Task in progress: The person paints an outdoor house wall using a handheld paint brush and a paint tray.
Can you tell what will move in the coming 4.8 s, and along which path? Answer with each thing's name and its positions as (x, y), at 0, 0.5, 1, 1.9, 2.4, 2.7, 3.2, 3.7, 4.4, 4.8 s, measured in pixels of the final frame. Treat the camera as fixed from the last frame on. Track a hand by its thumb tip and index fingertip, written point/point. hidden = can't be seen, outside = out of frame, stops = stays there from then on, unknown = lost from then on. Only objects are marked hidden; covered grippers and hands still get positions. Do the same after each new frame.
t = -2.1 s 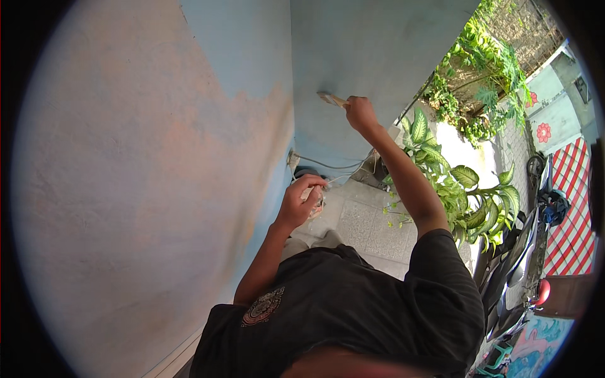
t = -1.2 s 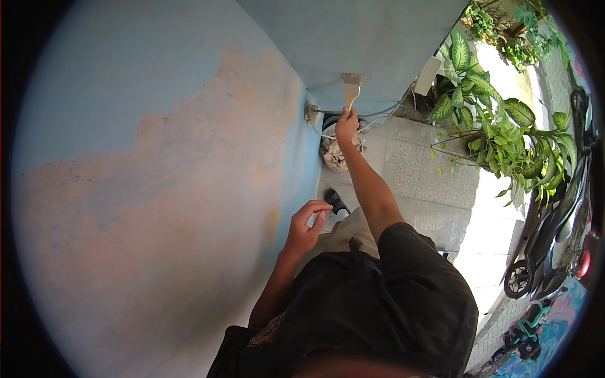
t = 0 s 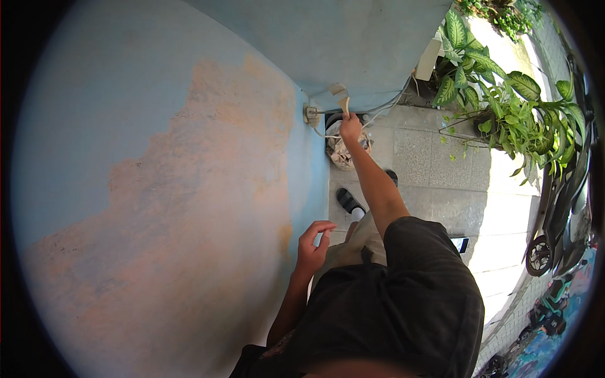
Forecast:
wooden-handled paint brush: (342, 98) (371, 91) (404, 88) (448, 114) (512, 134) (524, 152) (521, 258) (494, 320) (509, 309) (515, 307)
left hand: (330, 230)/(336, 226) (329, 232)/(335, 228) (339, 230)/(346, 226) (426, 195)/(432, 189) (486, 168)/(489, 165) (511, 140)/(512, 139) (549, 204)/(549, 207) (544, 268)/(542, 269) (561, 261)/(559, 264) (561, 271)/(559, 274)
right hand: (349, 111)/(350, 111) (372, 107)/(367, 108) (405, 106)/(397, 107) (453, 142)/(445, 144) (503, 161)/(501, 160) (515, 175)/(511, 175) (510, 258)/(507, 257) (490, 312)/(487, 311) (509, 299)/(507, 298) (517, 296)/(515, 296)

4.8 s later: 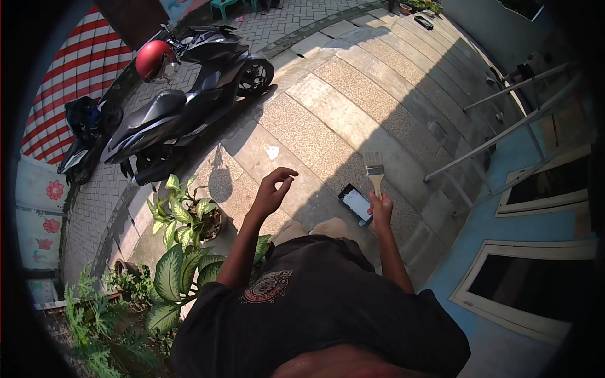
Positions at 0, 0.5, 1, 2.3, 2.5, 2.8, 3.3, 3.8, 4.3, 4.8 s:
wooden-handled paint brush: (375, 172) (416, 173) (429, 212) (340, 283) (344, 277) (365, 249) (355, 253) (356, 268) (365, 252) (355, 206)
left hand: (292, 180)/(296, 175) (342, 155)/(347, 153) (386, 153)/(391, 156) (375, 209)/(376, 214) (384, 203)/(384, 209) (395, 180)/(395, 186) (392, 182)/(394, 190) (390, 182)/(393, 190) (402, 173)/(404, 179) (382, 169)/(385, 174)
right hand: (371, 193)/(371, 194) (406, 191)/(406, 192) (412, 218)/(408, 221) (327, 273)/(325, 267) (334, 264)/(330, 260) (352, 241)/(350, 239) (342, 241)/(341, 242) (343, 259)/(342, 257) (354, 237)/(353, 238) (344, 197)/(344, 194)

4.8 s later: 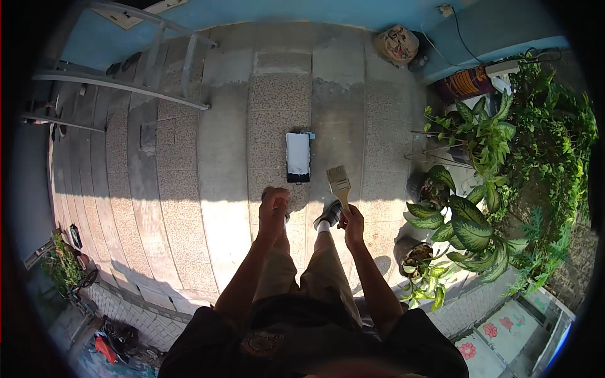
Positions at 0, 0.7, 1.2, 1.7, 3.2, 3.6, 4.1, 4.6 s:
wooden-handled paint brush: (340, 187) (330, 172) (335, 130) (235, 107) (103, 9) (103, 9) (103, 9) (94, 11)
aluminium stepladder: (104, 80) (104, 80) (104, 80) (104, 80) (104, 80) (104, 80) (89, 69) (87, 75)
left hand: (282, 202)/(286, 195) (267, 209)/(270, 203) (221, 220)/(223, 211) (116, 208)/(116, 199) (26, 152)/(26, 147) unknown
right hand: (344, 209)/(340, 210) (338, 201)/(336, 194) (344, 167)/(345, 158) (234, 144)/(240, 143) (93, 26)/(102, 20) (101, 20)/(103, 21) (97, 22)/(105, 25) (86, 31)/(97, 31)

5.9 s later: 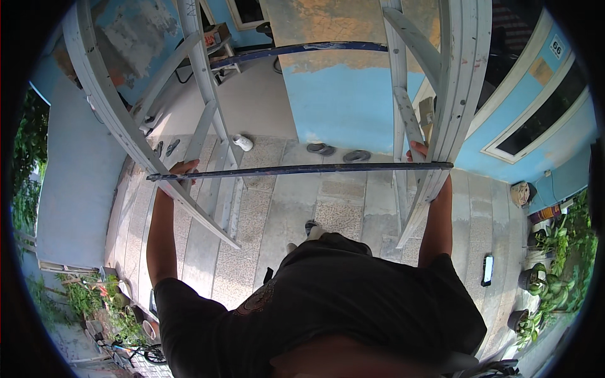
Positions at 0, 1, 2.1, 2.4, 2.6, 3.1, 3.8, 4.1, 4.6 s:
wooden-handled paint brush: (426, 117) (228, 79) hidden hidden hidden hidden (283, 168) (355, 215) (465, 301)
aluminium stepladder: (302, 168) (160, 179) (152, 177) (156, 180) (155, 182) (160, 182) (329, 169) stops
left hand: (197, 160)/(193, 170) (128, 259)/(134, 260) (142, 277)/(149, 283) (143, 270)/(152, 277) (144, 270)/(152, 278) (145, 267)/(155, 274) (191, 231)/(194, 228) (256, 228)/(266, 225) (439, 287)/(447, 278)
right hand: (419, 122)/(421, 124) (235, 98)/(239, 96) (187, 114)/(189, 116) (189, 113)/(189, 119) (189, 114)/(188, 119) (194, 104)/(196, 107) (280, 182)/(279, 189) (347, 233)/(342, 236) (449, 314)/(448, 311)

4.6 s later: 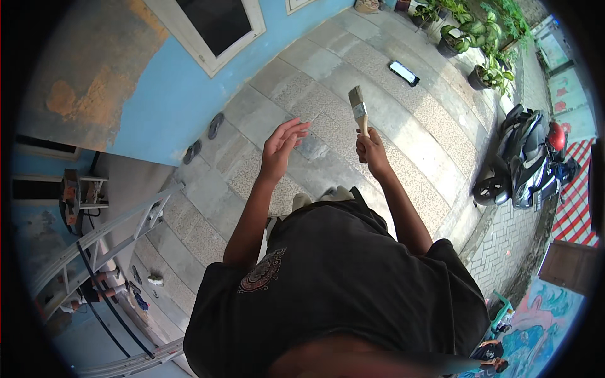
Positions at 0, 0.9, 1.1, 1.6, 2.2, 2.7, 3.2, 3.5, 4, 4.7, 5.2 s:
wooden-handled paint brush: (359, 112) (450, 93) (457, 86) (463, 56) (443, 39) (421, 65) (409, 75) (411, 77) (413, 84) stops
left hand: (293, 134)/(298, 120) (418, 61)/(420, 60) (436, 59)/(438, 60) (442, 38)/(443, 39) (425, 25)/(426, 25) (415, 54)/(416, 53) (413, 74)/(414, 72) stops
right hand: (360, 135)/(357, 135) (451, 106)/(445, 105) (459, 98)/(454, 98) (469, 66)/(467, 66) (451, 41)/(450, 43) (425, 65)/(425, 66) (411, 75)/(411, 76) (412, 77)/(412, 77) (419, 84)/(418, 85) (413, 82)/(413, 81) (420, 83)/(419, 84)

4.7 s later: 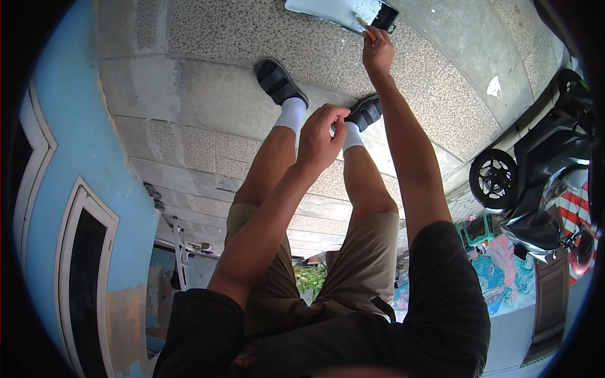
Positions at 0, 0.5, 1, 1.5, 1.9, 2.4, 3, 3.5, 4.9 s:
wooden-handled paint brush: (365, 26) (378, 17) (376, 14) (391, 16) (474, 61) (585, 242) hidden hidden hidden
left hand: (342, 120)/(346, 113) (341, 119)/(345, 112) (342, 118)/(345, 111) (339, 118)/(342, 111) (317, 162)/(325, 157) outside unknown
right hand: (365, 32)/(367, 26) (392, 22)/(392, 20) (377, 20)/(379, 14) (397, 25)/(399, 21) (488, 107)/(488, 92) (566, 259)/(571, 263) unknown

